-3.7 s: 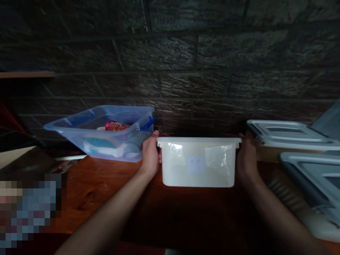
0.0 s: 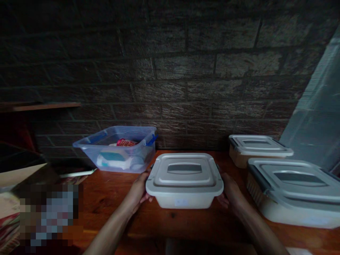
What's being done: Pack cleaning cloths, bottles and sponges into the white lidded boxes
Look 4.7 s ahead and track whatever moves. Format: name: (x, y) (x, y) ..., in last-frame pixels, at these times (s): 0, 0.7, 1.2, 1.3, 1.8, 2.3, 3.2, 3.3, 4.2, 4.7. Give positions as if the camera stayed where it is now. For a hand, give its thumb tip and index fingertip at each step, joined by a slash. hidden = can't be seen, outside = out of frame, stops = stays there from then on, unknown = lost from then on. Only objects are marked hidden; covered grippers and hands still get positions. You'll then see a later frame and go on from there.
white plastic box: (185, 198) (186, 187) stops
white box lid with grey handle: (185, 172) (185, 169) (185, 154) (188, 146) (275, 139) (292, 170) (283, 174) stops
right hand: (217, 174)/(218, 191) (216, 168)/(212, 168) (227, 149)/(219, 152) (234, 143)/(226, 143) outside/(339, 136) outside outside (338, 169)/(317, 157) (207, 160)/(204, 154) (213, 163)/(209, 158)

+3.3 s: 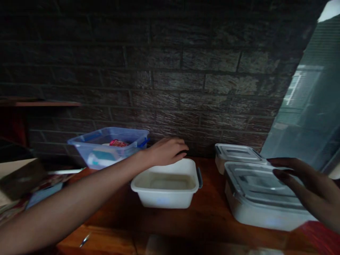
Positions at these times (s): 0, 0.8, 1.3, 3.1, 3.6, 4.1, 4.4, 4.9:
green cleaning cloth: hidden (131, 158) (131, 158) hidden hidden (129, 146) (136, 124) (180, 155)
left hand: (186, 154)/(191, 153) (156, 170)/(157, 157) (154, 174)/(157, 158) (143, 143)/(142, 139) unknown
right hand: (280, 175)/(272, 165) (191, 164)/(189, 159) (195, 168)/(194, 163) (138, 144)/(140, 140) (146, 146)/(147, 142) (152, 143)/(154, 139) (147, 132)/(153, 124) (182, 114)/(176, 118)

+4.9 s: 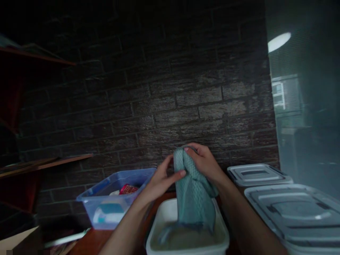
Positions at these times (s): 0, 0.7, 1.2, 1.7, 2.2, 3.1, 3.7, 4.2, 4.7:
green cleaning cloth: (193, 191) (189, 179) (185, 179) (179, 180) (182, 177) (185, 178) (179, 180) (182, 187) (183, 173)
left hand: (185, 171)/(183, 156) (163, 165)/(164, 162) (151, 156)/(154, 154) (145, 155)/(149, 155) (147, 156)/(150, 155) (150, 157)/(153, 158) (147, 155)/(149, 160) (153, 159)/(159, 159) (151, 156)/(155, 160)
right hand: (186, 147)/(181, 152) (201, 146)/(202, 153) (203, 145)/(201, 150) (201, 145)/(201, 152) (205, 144)/(204, 151) (209, 144)/(209, 152) (204, 144)/(205, 154) (205, 145)/(210, 156) (205, 145)/(204, 150)

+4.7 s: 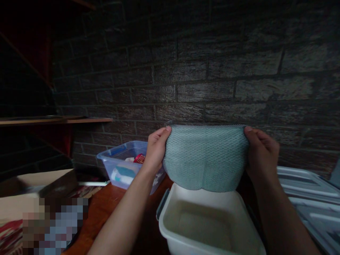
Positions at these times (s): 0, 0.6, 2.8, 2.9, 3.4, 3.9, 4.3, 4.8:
green cleaning cloth: (205, 157) (204, 162) (207, 159) (206, 158) (209, 163) (209, 161) (192, 185) (209, 200)

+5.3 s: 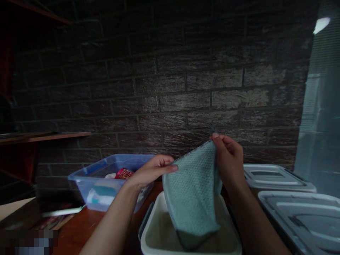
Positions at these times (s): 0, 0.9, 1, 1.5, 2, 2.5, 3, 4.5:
green cleaning cloth: (193, 191) (183, 166) (183, 166) (186, 169) (186, 170) (188, 170) (184, 176) (178, 177)
left hand: (178, 168)/(176, 173) (151, 140)/(153, 148) (151, 140)/(153, 149) (151, 140)/(152, 149) (152, 140)/(154, 149) (154, 143)/(154, 149) (153, 144)/(154, 149) (149, 156)/(152, 157)
right hand: (214, 134)/(210, 143) (221, 134)/(221, 147) (221, 134)/(221, 148) (223, 134)/(222, 146) (224, 132)/(223, 146) (223, 134)/(222, 146) (212, 144)/(212, 149) (209, 154)/(208, 151)

